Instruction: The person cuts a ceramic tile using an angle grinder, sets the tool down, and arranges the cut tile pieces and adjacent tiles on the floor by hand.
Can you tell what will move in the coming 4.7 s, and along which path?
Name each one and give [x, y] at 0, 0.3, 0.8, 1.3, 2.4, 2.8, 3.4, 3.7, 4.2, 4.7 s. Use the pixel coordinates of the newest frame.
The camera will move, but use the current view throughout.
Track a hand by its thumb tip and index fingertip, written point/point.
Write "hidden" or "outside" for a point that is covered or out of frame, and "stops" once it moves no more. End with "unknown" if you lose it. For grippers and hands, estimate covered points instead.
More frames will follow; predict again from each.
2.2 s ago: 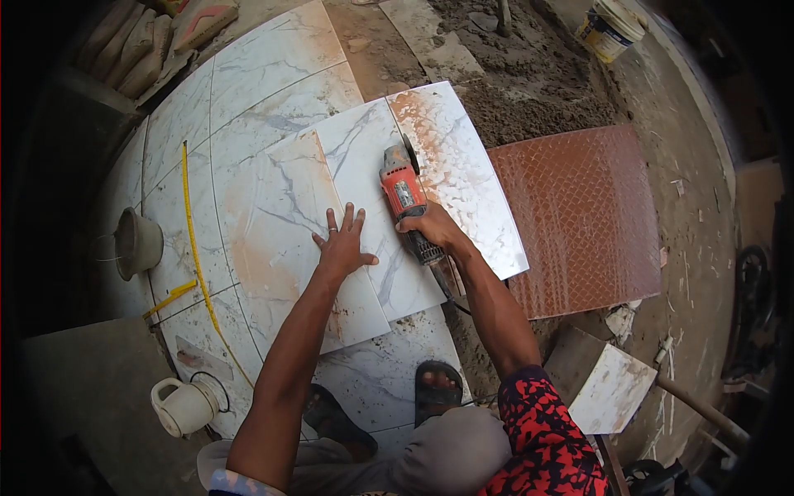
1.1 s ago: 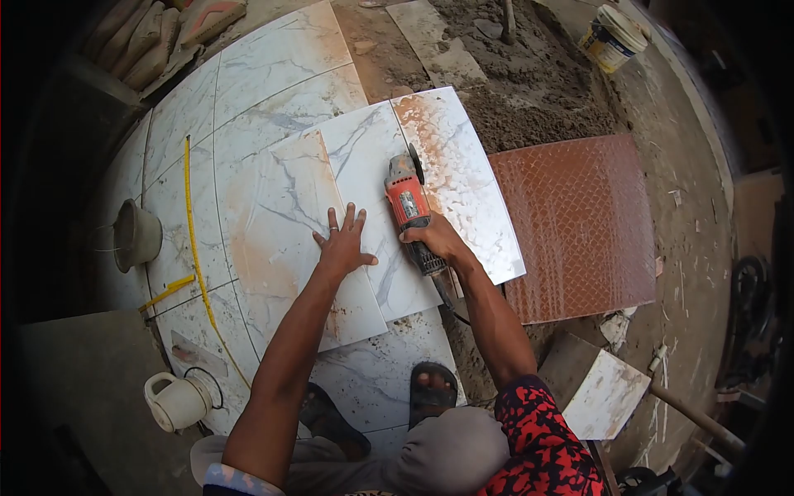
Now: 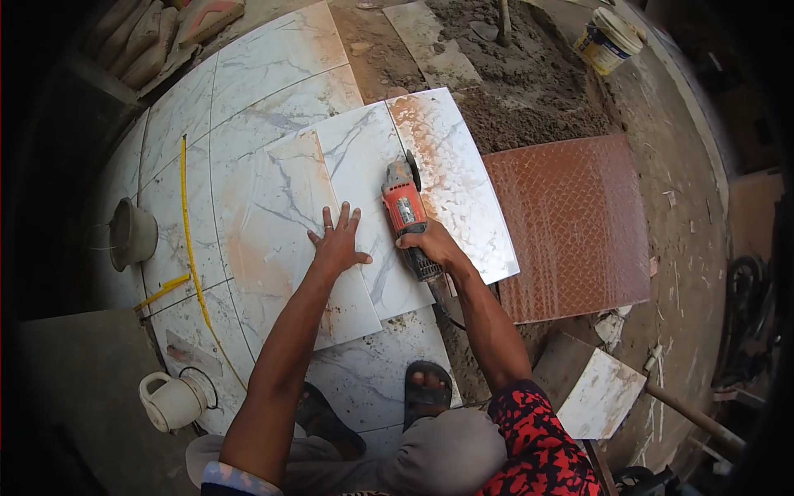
red angle grinder: [407, 216] [409, 223] [410, 228] [411, 232] [412, 240] [413, 245] [414, 247] [414, 248] [415, 252] [417, 256]
right hand: [403, 244]/[407, 230] [404, 251]/[410, 234] [405, 258]/[409, 244] [406, 263]/[411, 248] [409, 271]/[413, 256] [409, 275]/[414, 262] [410, 278]/[414, 267] [411, 276]/[415, 265] [412, 281]/[416, 271] [413, 286]/[417, 271]

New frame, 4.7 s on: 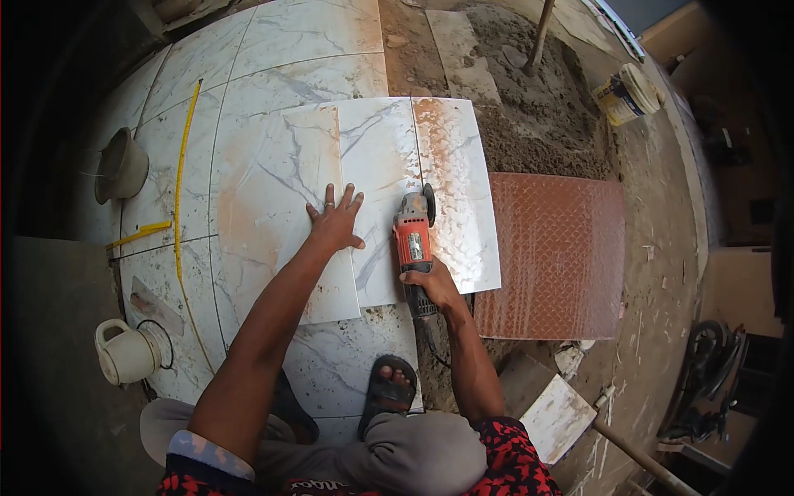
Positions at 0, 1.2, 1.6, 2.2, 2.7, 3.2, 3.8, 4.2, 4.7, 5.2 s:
red angle grinder: [414, 250] [415, 261] [416, 265] [416, 268] [416, 271] [416, 275] [416, 280] [417, 282] [418, 287] [418, 291]
right hand: [406, 279]/[410, 266] [407, 291]/[411, 277] [408, 294]/[413, 279] [407, 297]/[412, 282] [407, 303]/[413, 285] [408, 307]/[413, 290] [408, 310]/[414, 294] [409, 313]/[416, 297] [408, 317]/[416, 299] [409, 324]/[415, 307]

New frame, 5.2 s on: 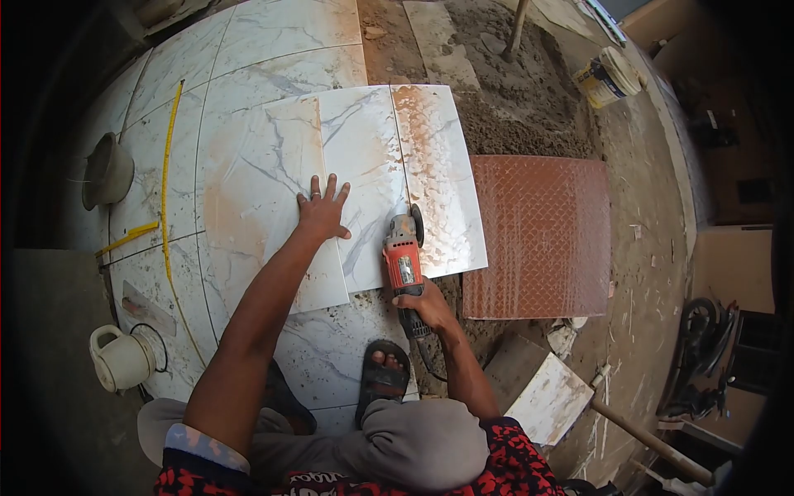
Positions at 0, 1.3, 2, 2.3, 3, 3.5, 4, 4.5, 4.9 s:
red angle grinder: [404, 272] [407, 286] [408, 289] [408, 290] [409, 295] [408, 297] stops
right hand: [397, 305]/[402, 288] [400, 316]/[404, 295] [401, 321]/[405, 299] [401, 322]/[406, 301] [402, 327]/[406, 304] [402, 329]/[408, 308] [402, 331]/[407, 309] stops

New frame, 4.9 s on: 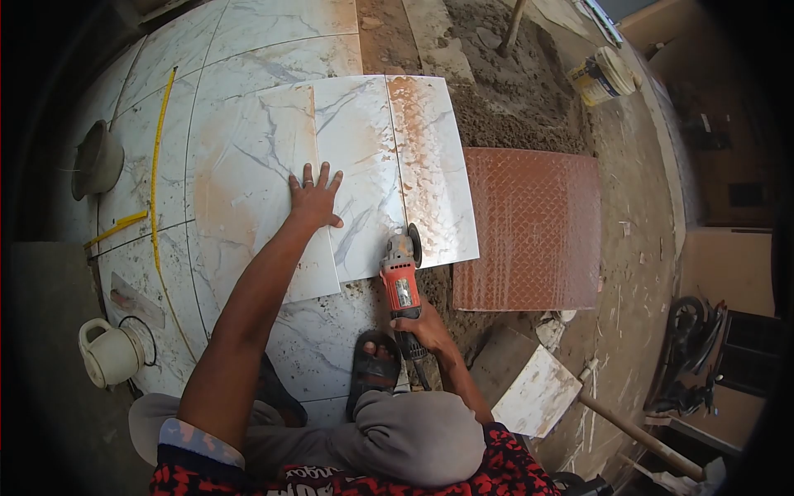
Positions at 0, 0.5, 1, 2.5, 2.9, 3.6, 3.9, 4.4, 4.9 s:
red angle grinder: [402, 293] [401, 294] [401, 294] [403, 304] [421, 317] [455, 304] [440, 307] [477, 335] [548, 404]
right hand: [394, 325]/[400, 302] [395, 326]/[400, 305] [394, 325]/[399, 304] [395, 336]/[400, 313] [410, 347]/[416, 325] [441, 339]/[446, 307] [427, 346]/[430, 310] [458, 360]/[479, 348] [527, 405]/[543, 417]

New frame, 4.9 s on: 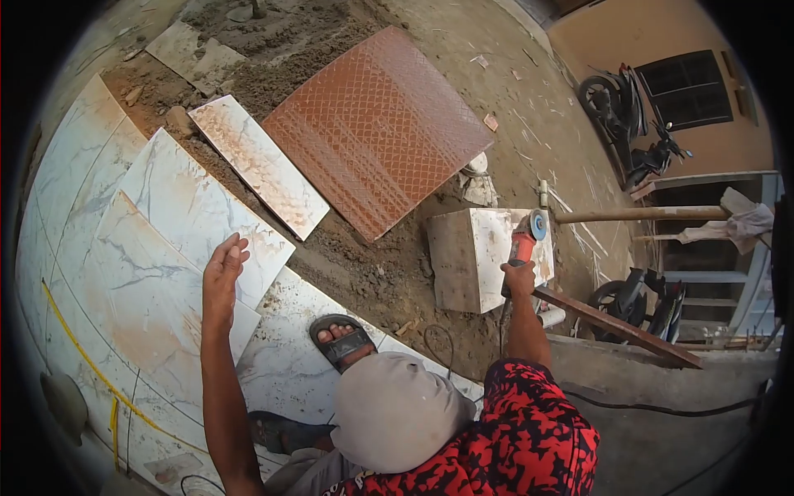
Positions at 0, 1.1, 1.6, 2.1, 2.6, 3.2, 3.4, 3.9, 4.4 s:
red angle grinder: [521, 252] [497, 253] hidden hidden hidden hidden hidden hidden hidden
left hand: [234, 247]/[237, 237] [256, 359]/[254, 336] [122, 240]/[119, 234] [96, 268]/[97, 261] [126, 234]/[126, 230] [102, 247]/[99, 238] [116, 259]/[116, 249] [114, 306]/[109, 306] [120, 351]/[117, 359]
right hand: [503, 267]/[527, 266] [474, 280]/[508, 271] [284, 248]/[261, 197] [223, 332]/[207, 319] [188, 297]/[186, 278] [182, 268]/[176, 248] [169, 296]/[165, 274] [159, 318]/[156, 288] [158, 366]/[140, 333]

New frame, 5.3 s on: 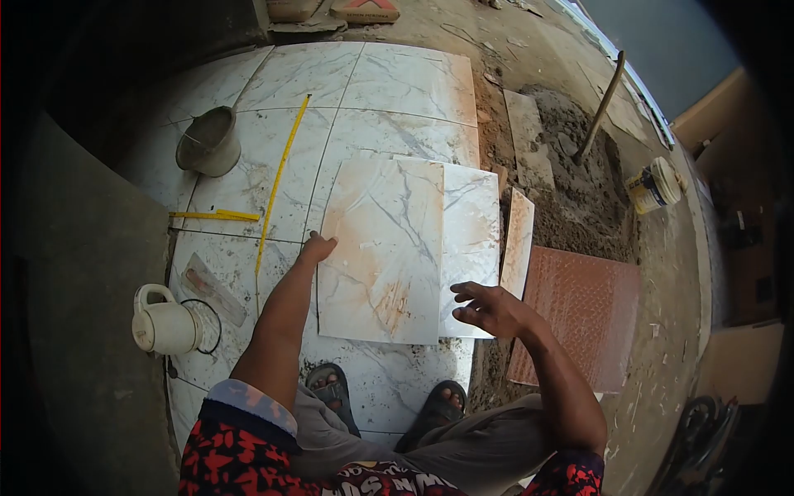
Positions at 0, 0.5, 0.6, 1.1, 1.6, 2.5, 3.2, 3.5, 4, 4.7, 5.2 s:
white marble tile with orange dust patches: [382, 248] [382, 248] [382, 248] [382, 248] [382, 248] [382, 248] [382, 248] [382, 248] [386, 246] [365, 228] [325, 215]
left hand: [337, 239]/[311, 237] [342, 246]/[326, 244] [342, 246]/[325, 247] [336, 209]/[335, 215] [403, 199]/[393, 202] [372, 187]/[359, 198] [340, 184]/[329, 188] [332, 243]/[323, 233] [323, 306]/[316, 301] [299, 284]/[297, 280] [262, 263]/[259, 260]
right hand: [458, 313]/[457, 290] [450, 348]/[445, 318] [452, 353]/[447, 322] [466, 335]/[465, 313] outside [443, 483]/[436, 477] [438, 490]/[432, 479] [408, 373]/[406, 364] [423, 315]/[441, 310] [398, 280]/[407, 281] [353, 261]/[367, 255]

